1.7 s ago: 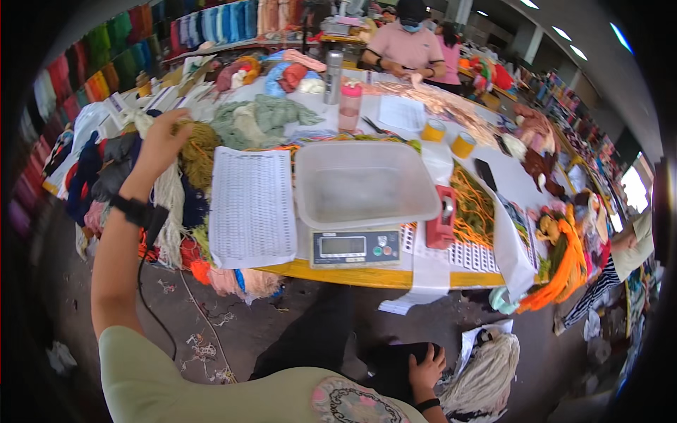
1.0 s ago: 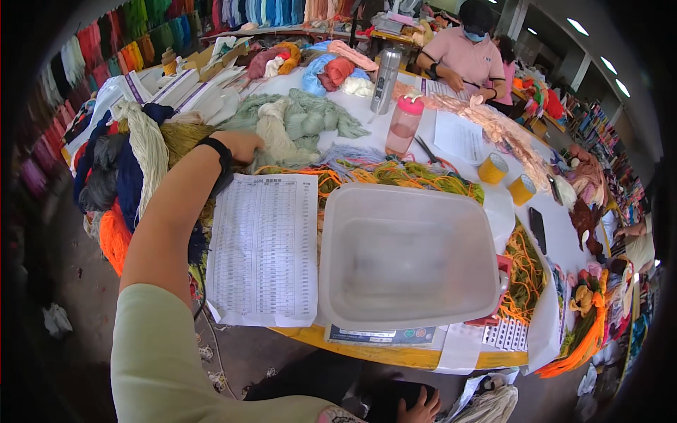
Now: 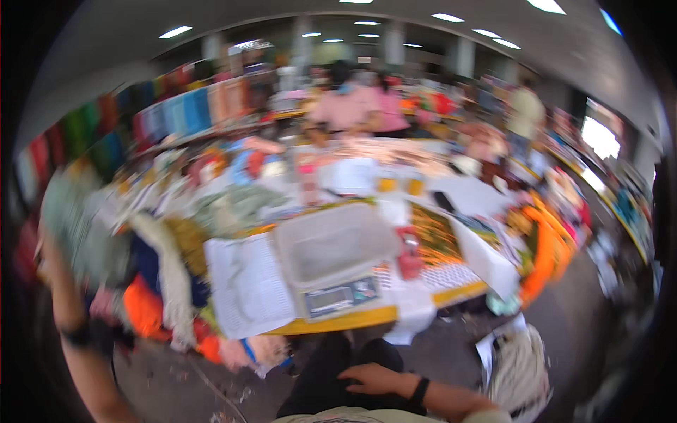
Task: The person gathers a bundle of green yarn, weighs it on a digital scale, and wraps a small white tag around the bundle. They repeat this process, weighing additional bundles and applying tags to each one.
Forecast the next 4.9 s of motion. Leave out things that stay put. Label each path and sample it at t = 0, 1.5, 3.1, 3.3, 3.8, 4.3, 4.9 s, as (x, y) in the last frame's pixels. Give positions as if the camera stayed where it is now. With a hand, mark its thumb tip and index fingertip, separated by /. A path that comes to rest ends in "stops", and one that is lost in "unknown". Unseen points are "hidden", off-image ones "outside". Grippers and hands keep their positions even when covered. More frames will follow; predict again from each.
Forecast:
pale green yarn bundle: (76, 217) (325, 347) (346, 314) (358, 329) (331, 351) (356, 370) (380, 330)
left hand: (67, 215)/(88, 198) (317, 359)/(327, 354) (327, 320)/(323, 300) (341, 331)/(343, 310) (267, 338)/(270, 328) (344, 394)/(350, 399) (408, 327)/(415, 307)
right hand: (348, 388)/(340, 373) (332, 370)/(335, 353) (381, 313)/(381, 319) (360, 331)/(355, 327) (388, 367)/(394, 369) (381, 357)/(379, 355) (411, 264)/(427, 241)

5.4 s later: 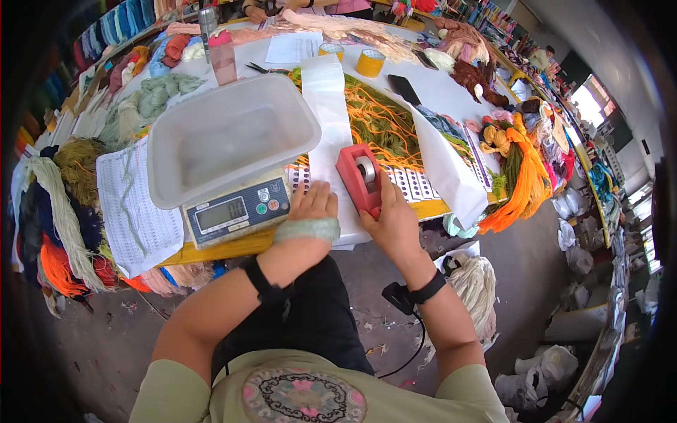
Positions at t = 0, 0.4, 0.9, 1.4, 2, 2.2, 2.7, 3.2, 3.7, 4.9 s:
pale green yarn bundle: (309, 231) (313, 234) (306, 267) (276, 292) (155, 307) (161, 304) (174, 286) (177, 284) (216, 288) (176, 322)
red tape dispenser: (361, 178) (352, 124) (345, 138) (338, 134) (334, 147) stops
white label strip: (331, 153) (330, 175) (327, 185) (312, 208) stops
left hand: (330, 220)/(330, 199) (342, 228)/(335, 203) (335, 249)/(340, 226) (312, 282)/(327, 269) (149, 294)/(172, 292) (163, 305)/(183, 279) (176, 298)/(186, 267) (183, 306)/(189, 270) (225, 303)/(230, 270) (125, 340)/(187, 318)
right hand: (366, 212)/(388, 172) (355, 160)/(381, 122) (346, 173)/(371, 137) (336, 170)/(365, 133) (294, 255)/(295, 237) (224, 308)/(216, 290) (197, 298)/(199, 294) (203, 293)/(205, 295) (238, 297)/(239, 303) (206, 318)/(198, 304)

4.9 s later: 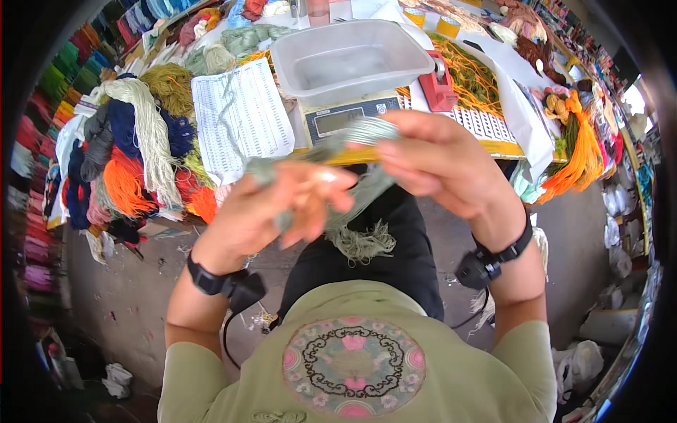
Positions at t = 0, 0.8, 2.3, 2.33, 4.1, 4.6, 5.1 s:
pale green yarn bundle: (338, 159) (272, 125) (382, 183) (389, 183) hidden (218, 236) (227, 246)
left hand: (265, 174)/(332, 174) (153, 20)/outside (381, 204)/(392, 181) (378, 204)/(390, 186) unknown
right hand: (390, 141)/(366, 143) (359, 197)/(361, 188) (416, 189)/(411, 210) (426, 185)/(421, 207) (614, 214)/(601, 218) unknown

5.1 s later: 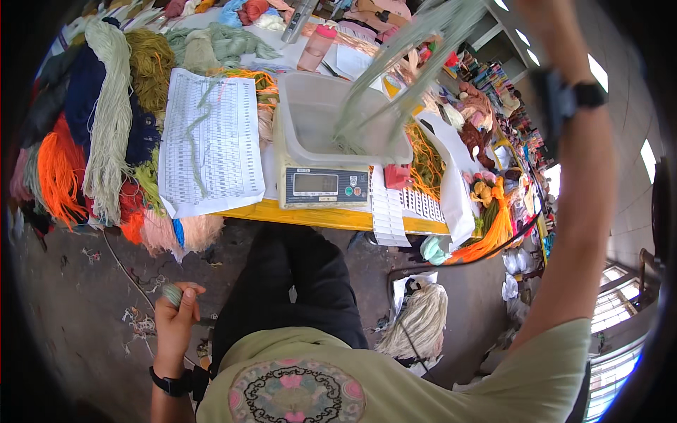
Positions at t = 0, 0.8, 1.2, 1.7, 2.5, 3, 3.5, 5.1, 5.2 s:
pale green yarn bundle: (172, 295) (293, 249) (244, 241) (288, 232) (312, 227) (316, 229) (307, 231) (89, 281) (167, 283)
thin pale green yarn skein: hidden (334, 141) (334, 141) (330, 174) (342, 183) (345, 188) (361, 205) (400, 289) (398, 289)
left hand: (188, 291)/(198, 295) (318, 259)/(328, 235) (265, 236)/(282, 225) (324, 236)/(334, 221) (349, 231)/(351, 229) (350, 237)/(354, 232) (335, 245)/(349, 233) (46, 244)/(53, 205) (142, 255)/(157, 219)

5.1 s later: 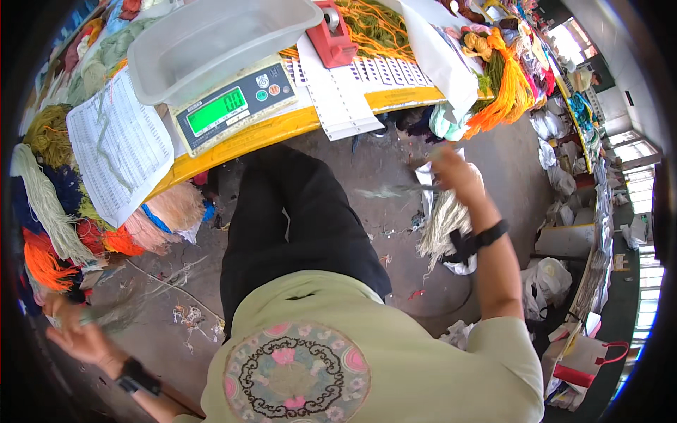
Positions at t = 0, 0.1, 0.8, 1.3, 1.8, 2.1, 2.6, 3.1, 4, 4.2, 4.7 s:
pale green yarn bundle: (95, 315) (125, 288) (238, 219) (234, 204) (241, 201) (227, 217) (225, 211) (213, 215) (70, 265) (70, 260) (99, 198)
thin pale green yarn skein: (407, 188) (400, 189) (312, 206) (311, 196) (290, 188) (271, 208) (304, 204) (301, 200) (266, 246) stops
small white tag: hidden hidden hidden (379, 135) (286, 177) (282, 191) (308, 215) (308, 193) (284, 237) stops
left hand: (57, 313)/(48, 283) (95, 278)/(94, 242) (288, 218)/(291, 181) (284, 195)/(278, 158) (288, 186)/(264, 137) (277, 216)/(261, 151) (273, 214)/(274, 226) (271, 211)/(269, 197) unknown
right hand: (435, 165)/(434, 162) (365, 196)/(368, 190) (373, 128)/(373, 124) (385, 134)/(387, 132) (307, 180)/(303, 179) (276, 201)/(269, 183) (288, 221)/(282, 211) (286, 215)/(277, 179) (254, 230)/(232, 199) (158, 249)/(145, 218) (156, 182)/(160, 175)

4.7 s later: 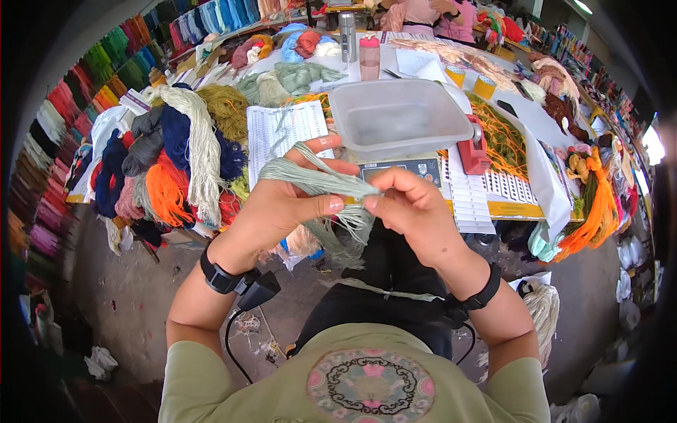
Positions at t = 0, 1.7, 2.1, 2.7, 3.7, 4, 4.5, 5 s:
pale green yarn bundle: (312, 185) (234, 242) (262, 254) (312, 235) (338, 231) (331, 227) (323, 225) (306, 239)
pale green yarn skein: hidden hidden (452, 60) (406, 130) stops
left hand: (346, 207)/(339, 144) (231, 233)/(255, 240) (265, 252)/(284, 258) (331, 222)/(356, 210) (346, 222)/(365, 212) (354, 234)/(356, 214) (346, 231)/(353, 209) (322, 255)/(333, 258)

